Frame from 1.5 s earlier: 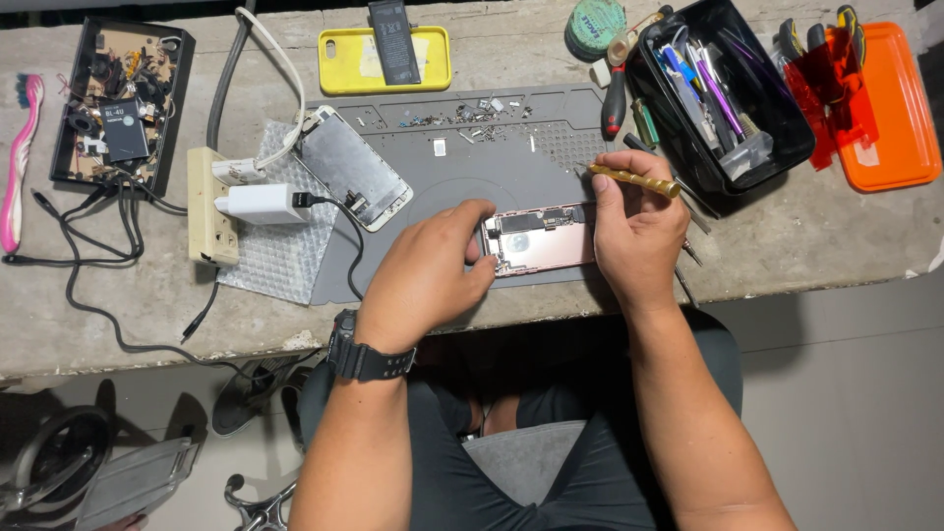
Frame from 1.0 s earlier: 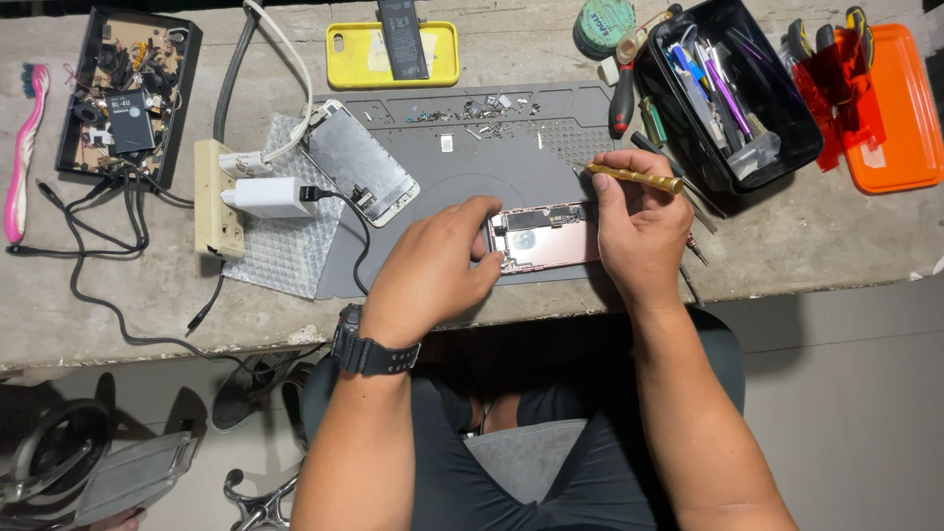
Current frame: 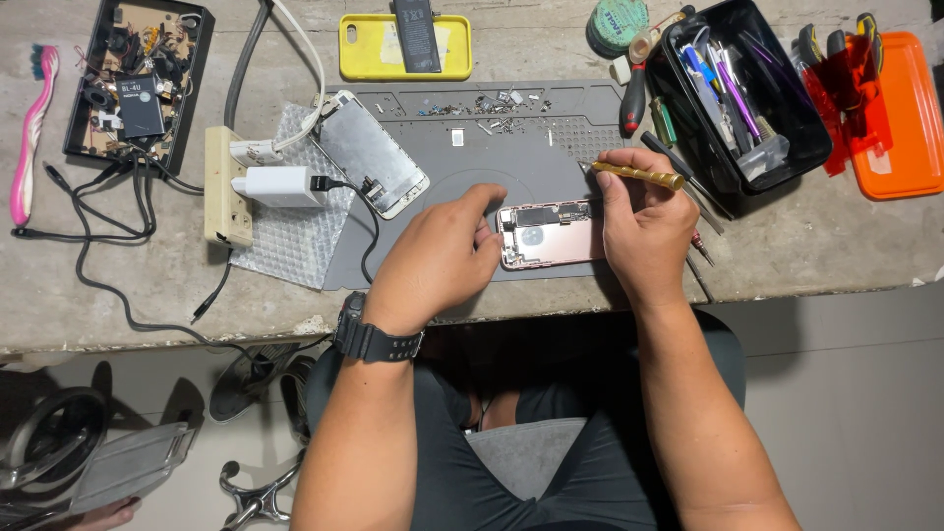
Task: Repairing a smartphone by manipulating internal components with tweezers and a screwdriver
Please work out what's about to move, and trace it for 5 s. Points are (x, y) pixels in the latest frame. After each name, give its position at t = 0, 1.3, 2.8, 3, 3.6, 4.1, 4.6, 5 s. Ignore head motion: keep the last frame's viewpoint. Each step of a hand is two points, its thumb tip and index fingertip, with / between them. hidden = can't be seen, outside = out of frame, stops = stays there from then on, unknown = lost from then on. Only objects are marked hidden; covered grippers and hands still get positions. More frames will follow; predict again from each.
gold precision screwdriver: (636, 174) (639, 171) (599, 221) (584, 227) (575, 230) (568, 232) (562, 235) (559, 237)
left hand: (494, 240)/(501, 200) (494, 240)/(501, 200) (487, 236)/(500, 199) (487, 237)/(498, 206) (515, 325)/(508, 274) (542, 325)/(517, 270) stops
right hand: (609, 169)/(612, 159) (611, 165)/(616, 155) (565, 232)/(577, 211) (549, 238)/(561, 216) (542, 241)/(554, 221) (537, 246)/(545, 227) (532, 248)/(539, 230) (528, 249)/(536, 231)

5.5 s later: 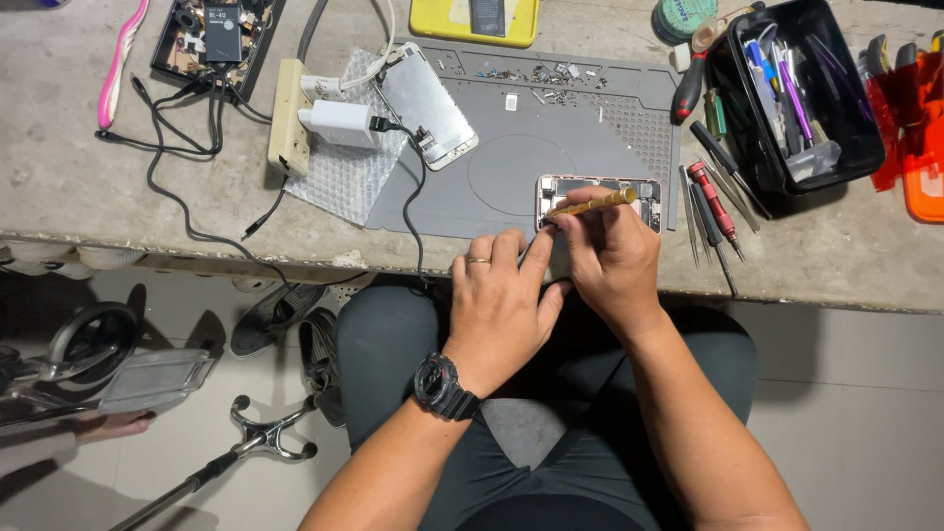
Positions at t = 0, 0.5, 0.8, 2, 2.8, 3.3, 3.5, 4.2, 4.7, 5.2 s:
gold precision screwdriver: (592, 205) (576, 197) (570, 202) (566, 199) (647, 197) (645, 195) (650, 195) (751, 167) (695, 144) (692, 143)
left hand: (559, 292)/(548, 232) (562, 292)/(549, 234) (562, 292)/(550, 232) (565, 293)/(549, 238) (570, 286)/(541, 221) (571, 286)/(546, 224) (572, 286)/(547, 224) (561, 214)/(543, 179) (520, 173)/(525, 152) (520, 178)/(525, 157)
right hand: (563, 213)/(571, 198) (548, 212)/(597, 153) (561, 202)/(576, 156) (548, 209)/(566, 158) (614, 201)/(641, 178) (616, 203)/(637, 180) (623, 200)/(644, 179) (709, 155)/(739, 146) (665, 138)/(680, 130) (663, 140)/(675, 131)

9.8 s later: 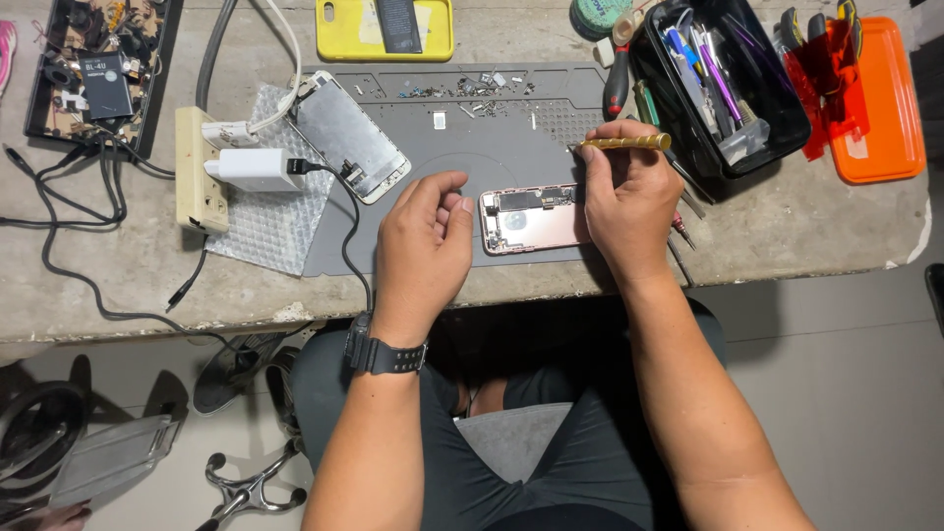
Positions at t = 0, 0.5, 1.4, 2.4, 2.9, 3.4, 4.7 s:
gold precision screwdriver: (622, 143) (625, 143) (510, 245) (491, 245) (478, 244) (466, 238) (458, 233)
dark metal tweezers: hidden hidden (667, 207) (667, 207) (668, 204) (694, 135) (627, 154)
left hand: (463, 204)/(463, 182) (461, 203)/(462, 182) (480, 197)/(504, 197) (481, 204)/(493, 204) (464, 201)/(477, 201) (451, 197)/(465, 196) (448, 191)/(458, 193)
right hand: (593, 143)/(601, 135) (599, 139)/(607, 132) (526, 242)/(501, 235) (638, 237)/(640, 225) (661, 222)/(666, 190) (663, 143)/(657, 132) (589, 148)/(599, 140)

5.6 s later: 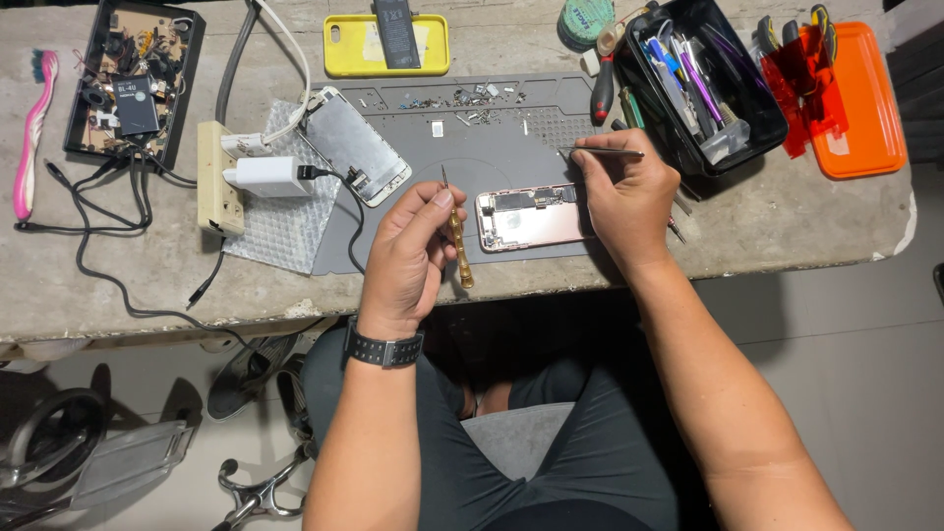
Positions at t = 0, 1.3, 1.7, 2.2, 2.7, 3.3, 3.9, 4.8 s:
gold precision screwdriver: (457, 233) (458, 234) (460, 235) (459, 234) (459, 236) (440, 225) stops
dark metal tweezers: (606, 150) (608, 147) (606, 148) (608, 150) (612, 149) (614, 148) (544, 162) (526, 169)
left hand: (447, 194)/(456, 196) (449, 194)/(458, 197) (450, 194)/(459, 197) (448, 195)/(459, 197) (447, 194)/(458, 197) (430, 183)/(448, 186) (458, 177)/(471, 181) (455, 179)/(471, 192)
right hand: (579, 150)/(587, 142) (584, 146)/(592, 139) (581, 147)/(590, 140) (583, 148)/(590, 140) (584, 147)/(593, 141) (585, 147)/(598, 139) (507, 170)/(524, 158) (490, 179)/(506, 168)

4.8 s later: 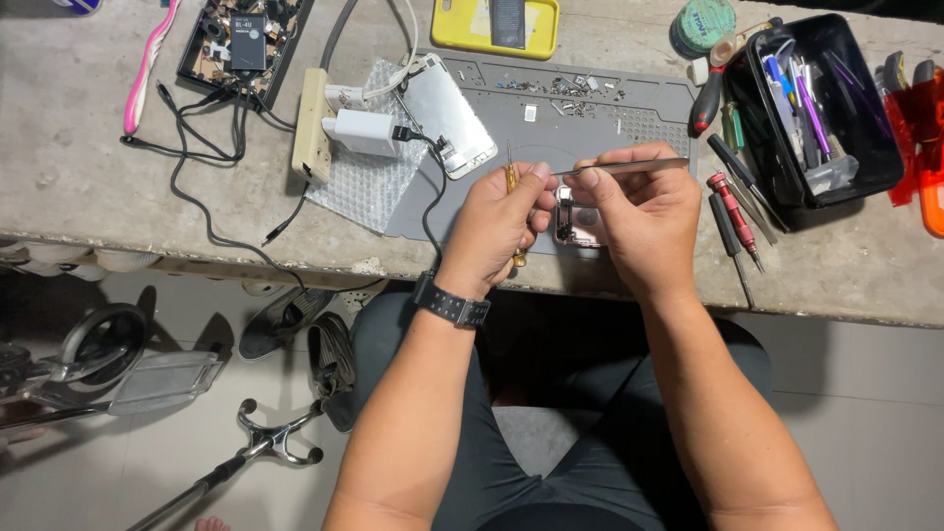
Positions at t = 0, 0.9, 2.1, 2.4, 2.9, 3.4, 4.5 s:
dark metal tweezers: (622, 167) (632, 169) (629, 169) (625, 173) (622, 187) (622, 197) (625, 201)
right hand: (584, 170)/(602, 162) (599, 169)/(609, 161) (594, 169)/(607, 163) (592, 173)/(607, 167) (582, 184)/(600, 179) (584, 189)/(600, 185) (587, 193)/(603, 191)

